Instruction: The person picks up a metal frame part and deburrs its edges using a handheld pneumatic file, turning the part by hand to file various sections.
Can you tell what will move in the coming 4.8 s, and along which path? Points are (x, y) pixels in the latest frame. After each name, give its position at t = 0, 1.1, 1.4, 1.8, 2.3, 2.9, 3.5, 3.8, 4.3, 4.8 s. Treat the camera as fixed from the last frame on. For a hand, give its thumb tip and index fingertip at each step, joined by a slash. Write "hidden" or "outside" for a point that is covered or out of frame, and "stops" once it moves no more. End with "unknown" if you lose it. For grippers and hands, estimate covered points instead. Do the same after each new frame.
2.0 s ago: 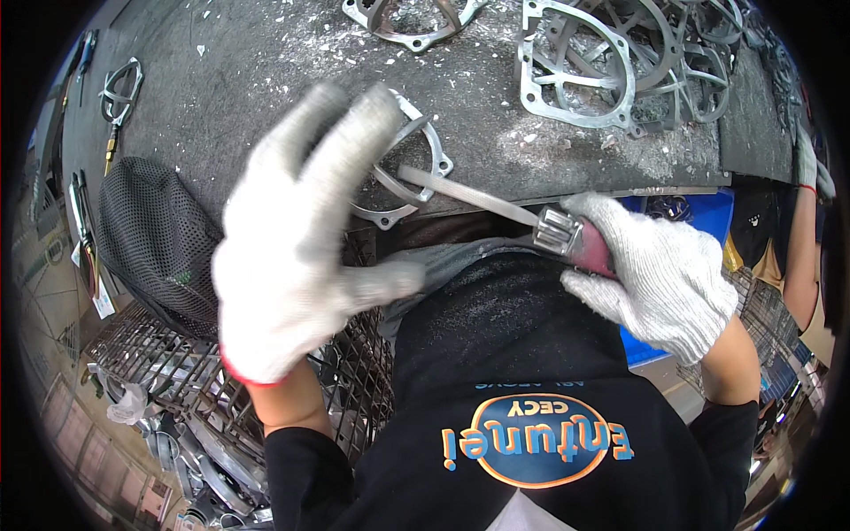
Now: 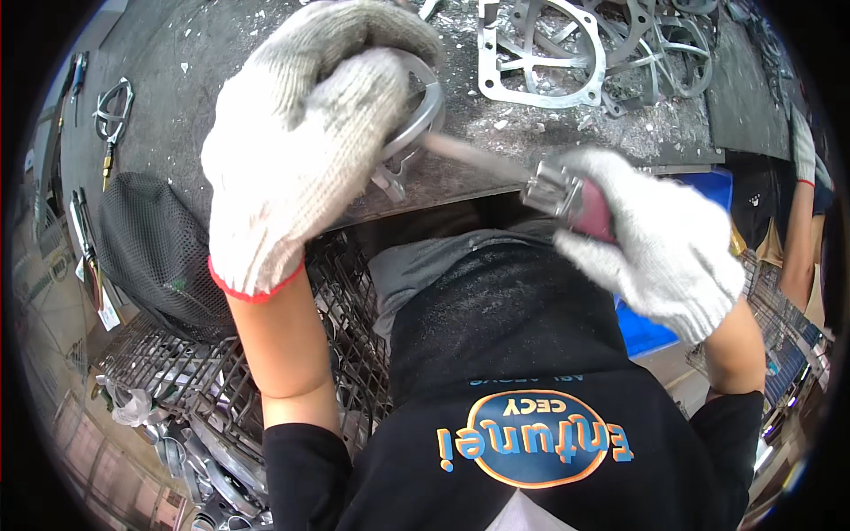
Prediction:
pneumatic file with red grip: (551, 190) (538, 249) (501, 264) (488, 242) (512, 237) (534, 244) (521, 245) (553, 248) (520, 254) (596, 265)
domed cast metal frame: (405, 126) (322, 177) (313, 178) (336, 194) (351, 167) (370, 188) (362, 197) (362, 197) (382, 192) (343, 210)
left hand: (384, 82)/(394, 46) (336, 221)/(262, 163) (349, 220)/(301, 137) (335, 214)/(310, 147) (312, 183)/(329, 86) (364, 219)/(360, 113) (355, 212)/(371, 129) (358, 214)/(372, 125) (344, 200)/(357, 138) (331, 199)/(321, 121)
right hand: (573, 246)/(573, 166) (553, 322)/(550, 226) (532, 337)/(525, 245) (514, 307)/(523, 235) (532, 294)/(539, 225) (547, 289)/(553, 222) (536, 292)/(539, 222) (562, 296)/(565, 226) (534, 300)/(536, 229) (588, 316)/(591, 236)

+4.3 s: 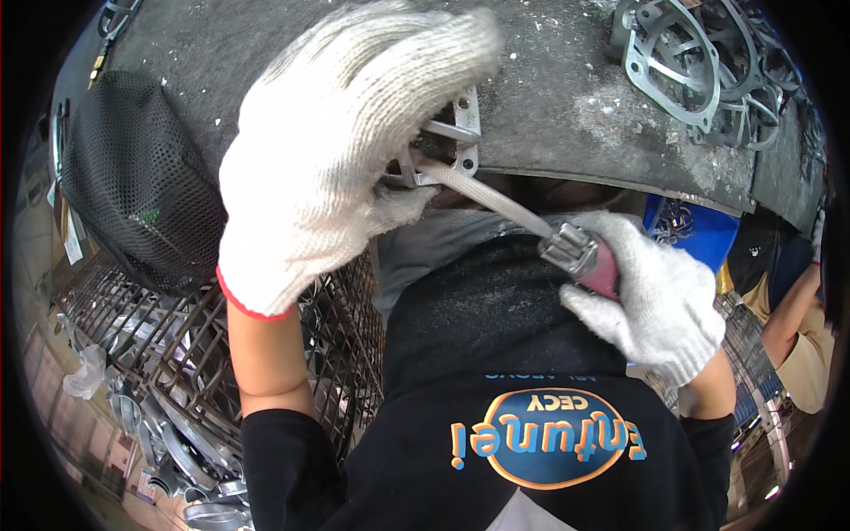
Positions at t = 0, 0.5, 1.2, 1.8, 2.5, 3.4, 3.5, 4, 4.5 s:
pneumatic file with red grip: (566, 247) (640, 279) (636, 251) (624, 260) (616, 249) (597, 293) (593, 297) (619, 285) (622, 197)
domed cast metal frame: (438, 139) (414, 144) (425, 130) (472, 190) (462, 165) (470, 239) (479, 236) (490, 224) (550, 206)
left hand: (381, 139)/(435, 66) (392, 127)/(426, 22) (397, 109)/(463, 11) (413, 139)/(480, 50) (402, 104)/(476, 28) (445, 142)/(498, 72) (451, 144)/(513, 68) (457, 128)/(543, 45) (492, 151)/(641, 89)
right hand: (570, 299)/(587, 226) (619, 327)/(643, 248) (625, 308)/(641, 214) (627, 346)/(627, 242) (621, 301)/(634, 209) (604, 361)/(603, 282) (598, 363)/(598, 285) (616, 358)/(620, 271) (654, 265)/(663, 176)

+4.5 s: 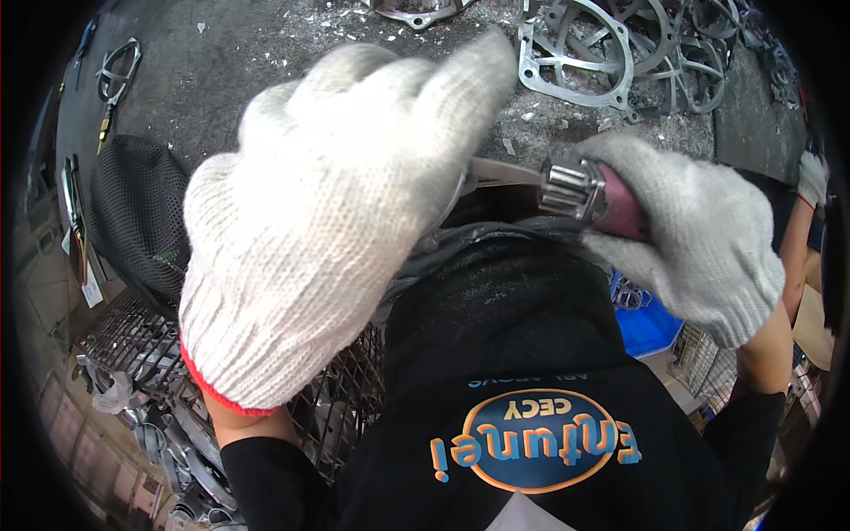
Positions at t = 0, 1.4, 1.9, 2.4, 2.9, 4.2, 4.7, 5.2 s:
pneumatic file with red grip: (567, 189) (596, 213) (611, 198) (599, 196) (601, 197) (598, 209) (600, 213) (649, 213)
domed cast metal frame: (452, 206) (306, 266) (322, 293) (414, 303) (431, 292) (363, 301) (300, 311) (349, 158)
left hand: (404, 175)/(512, 93) (322, 251)/(235, 116) (332, 249)/(213, 132) (389, 292)/(340, 155) (418, 322)/(372, 203) (327, 289)/(260, 196) (291, 290)/(180, 181) (404, 225)/(288, 114)
right hand: (613, 246)/(601, 160) (577, 290)/(583, 226) (571, 251)/(588, 199) (567, 248)/(579, 200) (567, 250)/(584, 202) (569, 250)/(604, 199) (569, 247)/(605, 202) (620, 271)/(655, 175)

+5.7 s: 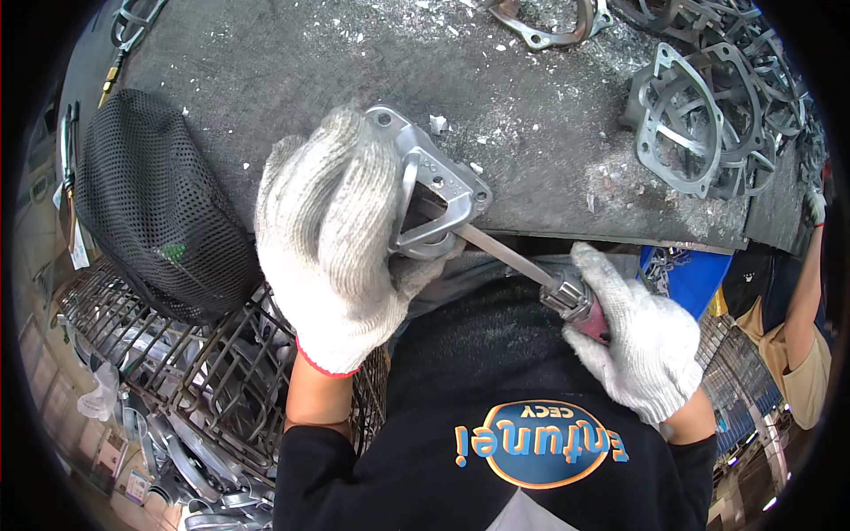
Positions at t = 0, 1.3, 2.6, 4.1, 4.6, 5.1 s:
pneumatic file with red grip: (564, 295) (649, 312) (622, 256) (687, 261) (603, 284) (601, 276)
domed cast metal frame: (425, 183) (423, 203) hidden (107, 46) stops
domed cast metal frame: (679, 122) (679, 122) (679, 122) (497, 156) (513, 153) (515, 149)
left hand: (449, 248)/(386, 145) (343, 165)/(400, 109) unknown
right hand: (571, 340)/(576, 252) (635, 358)/(657, 278) (601, 331)/(640, 240) (649, 304)/(699, 237) (597, 341)/(616, 262) (599, 326)/(616, 259)

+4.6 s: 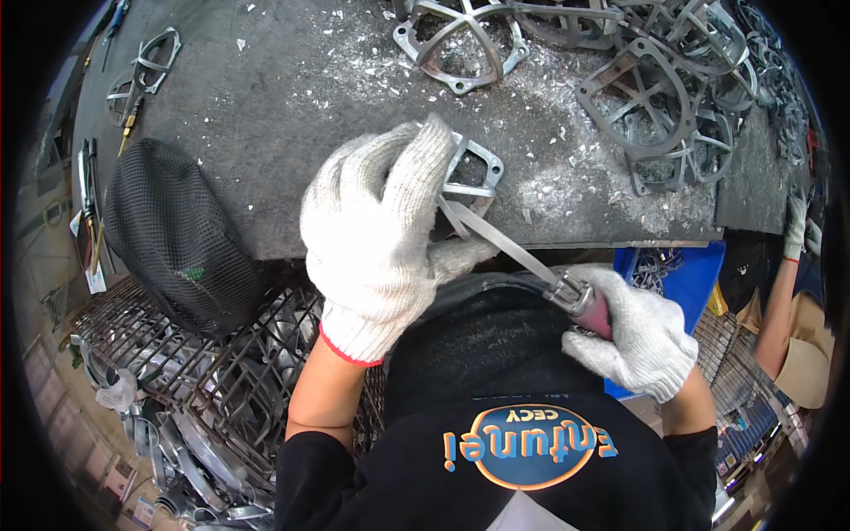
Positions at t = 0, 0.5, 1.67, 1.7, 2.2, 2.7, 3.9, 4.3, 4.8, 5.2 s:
pneumatic file with red grip: (567, 291) (563, 283) (536, 291) (537, 289) (559, 284) (582, 293) (638, 308) (630, 274) (613, 303) (562, 357)
domed cast metal frame: (458, 183) (458, 180) (458, 180) (454, 179) (455, 193) (480, 227) (543, 232) (553, 244) (534, 249) (473, 251)
left hand: (470, 239)/(435, 133) (461, 228)/(439, 124) (455, 214)/(433, 106) (456, 211)/(430, 101) (444, 238)/(425, 130) (493, 260)/(462, 157) (519, 267)/(592, 189) (518, 258)/(600, 192) (502, 265)/(580, 194) (476, 298)/(499, 262)
right hand: (567, 345)/(578, 269) (565, 329)/(578, 267) (549, 361)/(553, 315) (547, 362)/(550, 307) (565, 337)/(582, 274) (580, 367)/(593, 289) (652, 356)/(672, 291) (647, 335)/(662, 267) (619, 359)/(638, 292) (568, 406)/(571, 358)

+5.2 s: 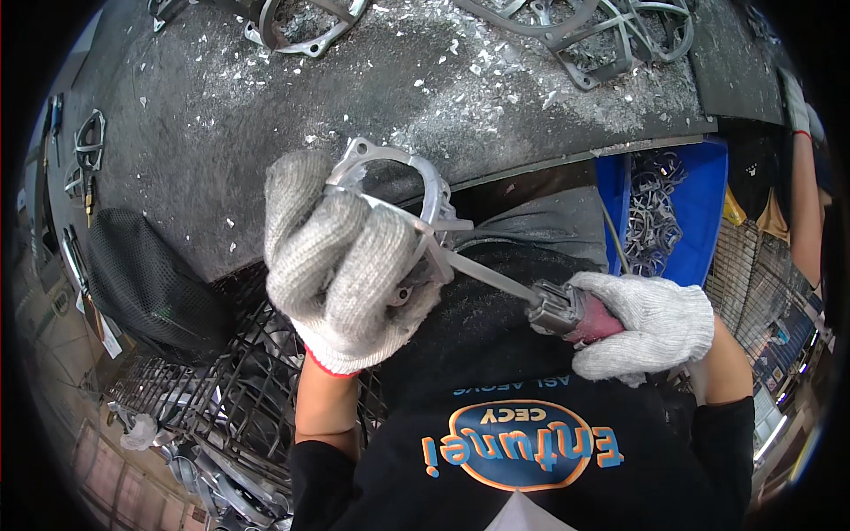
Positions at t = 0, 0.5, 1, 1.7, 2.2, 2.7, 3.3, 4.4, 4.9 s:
pneumatic file with red grip: (554, 308) (556, 282) (609, 235) (520, 290) (505, 239) (542, 274) (536, 256) (546, 274) (531, 279)
domed cast metal frame: (396, 212) (330, 154) (354, 135) (351, 190) (339, 167) (304, 190) (325, 186) (396, 194) (349, 199)
left hand: (426, 263)/(415, 218) (356, 212)/(297, 154) (355, 187)/(331, 82) (359, 220)/(324, 166) (357, 204)/(302, 105) (372, 228)/(225, 150) (371, 216)/(254, 144) (382, 227)/(347, 137) (396, 236)/(296, 160)
right hand: (567, 367)/(570, 305) (576, 360)/(571, 266) (600, 302)/(618, 205) (540, 365)/(538, 274) (519, 290)/(519, 212) (543, 346)/(537, 248) (529, 316)/(534, 231) (570, 359)/(569, 266) (540, 349)/(545, 283)

